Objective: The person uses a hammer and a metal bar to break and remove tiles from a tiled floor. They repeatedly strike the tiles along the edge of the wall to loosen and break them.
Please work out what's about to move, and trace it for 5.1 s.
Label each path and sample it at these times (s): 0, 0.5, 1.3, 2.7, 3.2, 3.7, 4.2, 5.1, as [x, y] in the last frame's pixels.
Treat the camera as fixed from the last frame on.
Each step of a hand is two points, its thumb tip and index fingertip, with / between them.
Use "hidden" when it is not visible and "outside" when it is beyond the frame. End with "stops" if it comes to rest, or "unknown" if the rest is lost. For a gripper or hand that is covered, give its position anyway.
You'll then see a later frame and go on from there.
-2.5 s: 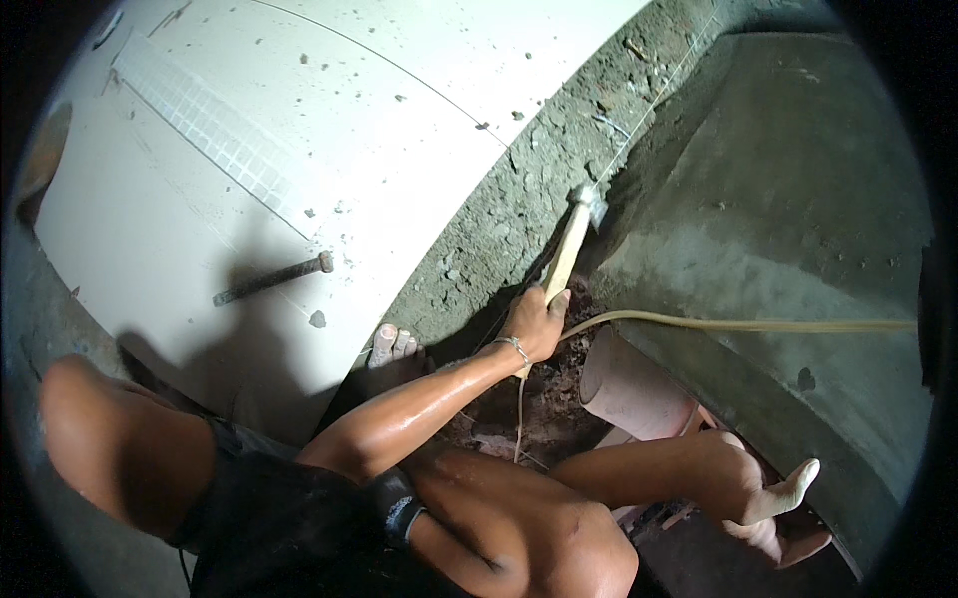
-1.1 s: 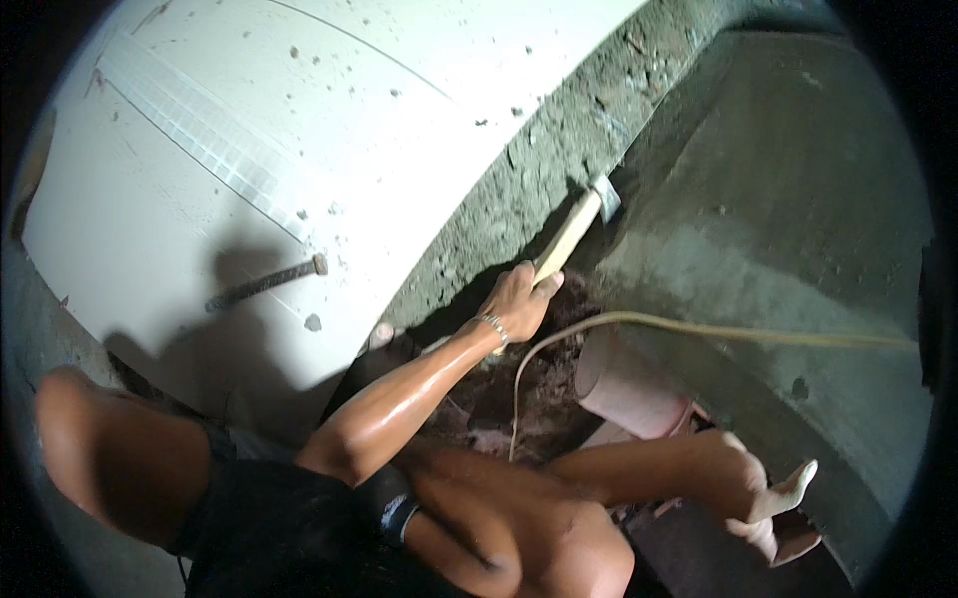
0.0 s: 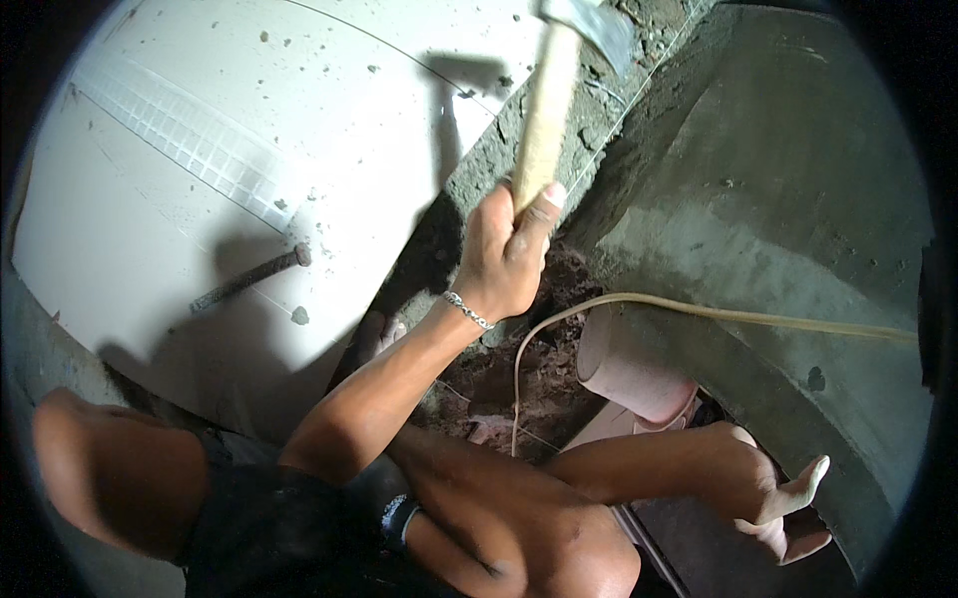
wooden-handled hatchet hammer: [551, 102] [549, 131] [589, 171] [488, 144] [199, 294] [169, 277] [98, 220] [267, 266]
left hand: [548, 213]/[538, 237] [558, 241]/[538, 252] [572, 263]/[539, 272] [425, 251]/[412, 221] [151, 357]/[148, 325] [138, 356]/[135, 323] [81, 314]/[77, 299] [215, 400]/[207, 309]
right hand: [828, 476]/[827, 542] [829, 471]/[827, 544] [822, 459]/[821, 540] [664, 366]/[712, 400] [478, 285]/[515, 283] [483, 355]/[504, 329] [565, 152]/[596, 127] [232, 431]/[277, 331]

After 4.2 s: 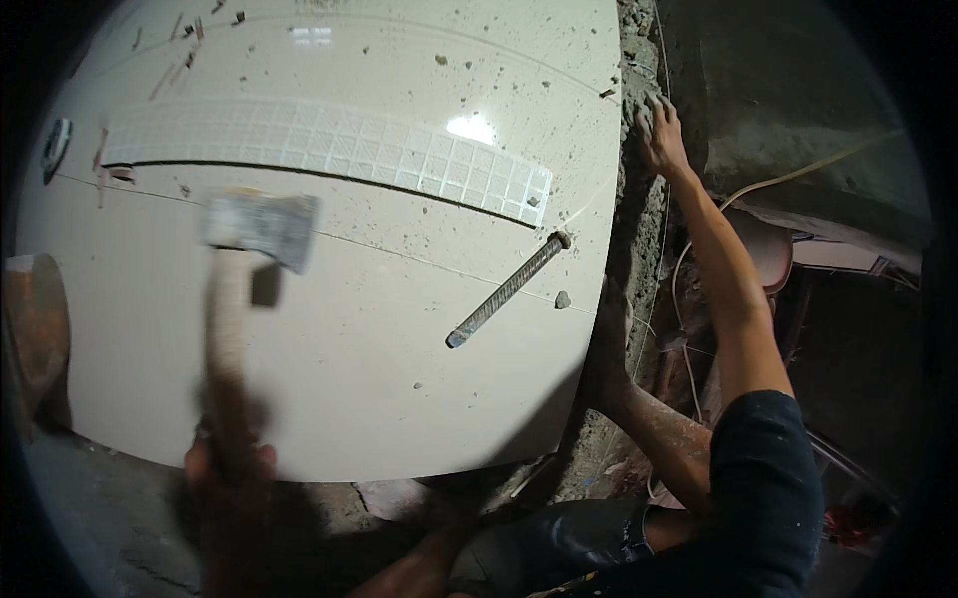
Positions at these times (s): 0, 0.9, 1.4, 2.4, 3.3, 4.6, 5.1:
wooden-handled hatchet hammer: [232, 314] [691, 196] [650, 143] [613, 138] [629, 140] [646, 141] [676, 157]
small dark pen-like tool: hidden hidden [488, 348] [469, 481] [479, 523] [525, 551] [496, 575]
left hand: [249, 437]/[234, 420] [639, 342]/[613, 264] [527, 350]/[510, 321] [490, 450]/[498, 440] [500, 503]/[513, 492] [540, 523]/[558, 513] [521, 537]/[541, 531]
right hand: [639, 120]/[649, 95] [703, 323]/[651, 266] [642, 172]/[637, 192] [625, 176]/[627, 188] [639, 167]/[639, 193] [643, 172]/[643, 201] [663, 162]/[653, 199]

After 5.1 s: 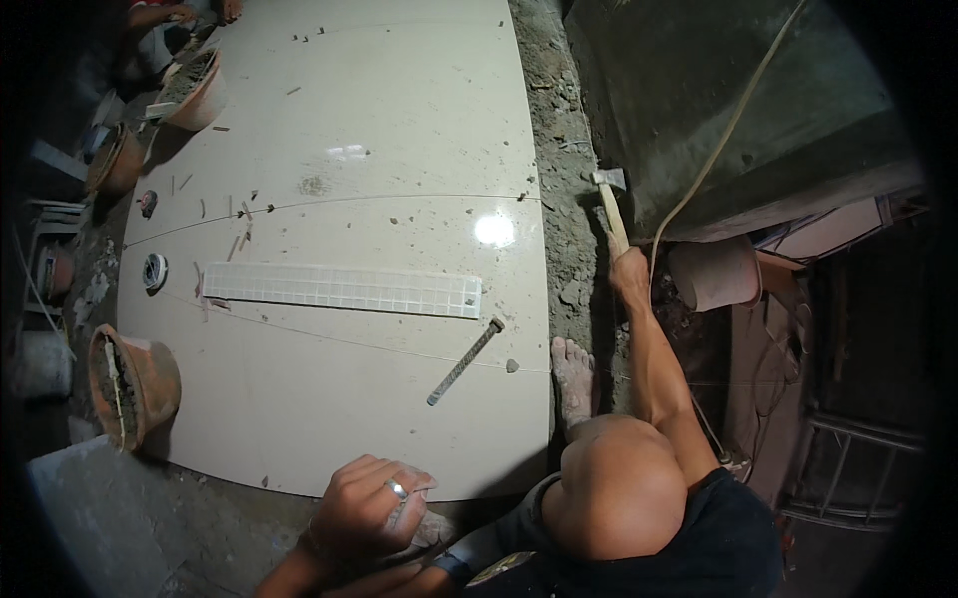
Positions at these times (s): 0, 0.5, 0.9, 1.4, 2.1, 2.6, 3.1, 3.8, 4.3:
wooden-handled hatchet hammer: [614, 217] [610, 210] [610, 220] [596, 214] [617, 219] [605, 216] [582, 223] [594, 216] [623, 220]
left hand: [417, 495]/[423, 490] [415, 498]/[420, 493] [419, 501]/[424, 498] [434, 510]/[441, 502] [440, 516]/[448, 506] [441, 515]/[447, 506] [456, 519]/[461, 508] [455, 526]/[469, 509] [442, 526]/[453, 518]
right hand: [598, 227]/[608, 260] [594, 231]/[603, 264] [597, 232]/[608, 264] [585, 241]/[598, 269] [606, 233]/[619, 265] [596, 236]/[612, 266] [591, 252]/[608, 278] [599, 240]/[611, 273] [610, 232]/[615, 270]

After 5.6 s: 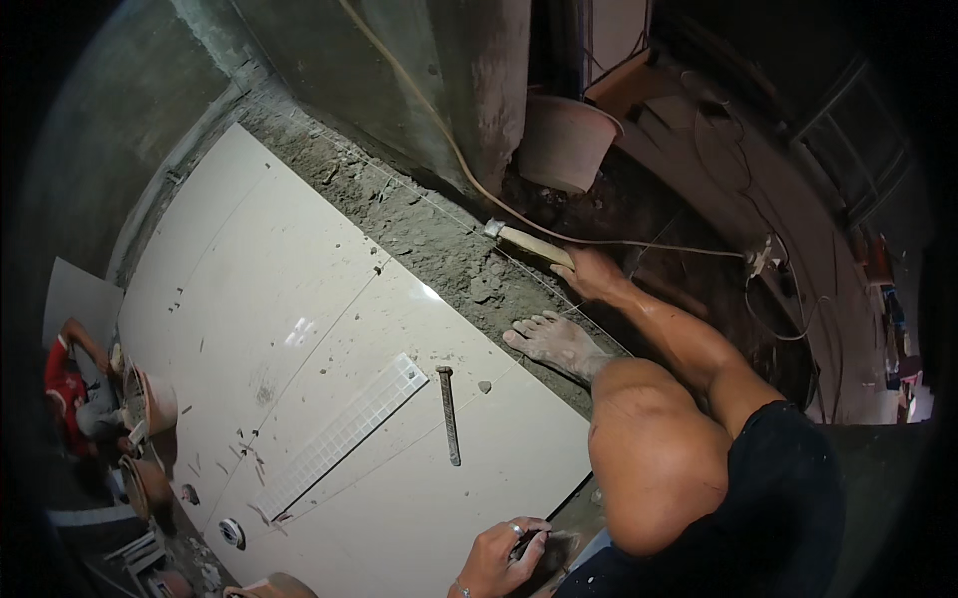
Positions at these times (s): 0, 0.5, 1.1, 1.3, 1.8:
wooden-handled hatchet hammer: [531, 245] [480, 226] [465, 221] [426, 283] [448, 271]
small dark pen-like tool: [522, 544] [529, 524] [527, 532] [533, 532] hidden
left hand: [542, 538]/[541, 529] [546, 516]/[546, 506] [538, 525]/[539, 513] [544, 525]/[544, 511] [557, 522]/[558, 508]
right hand: [552, 271]/[563, 258] [496, 254]/[518, 249] [478, 246]/[505, 244] [465, 284]/[492, 273] [476, 281]/[501, 266]

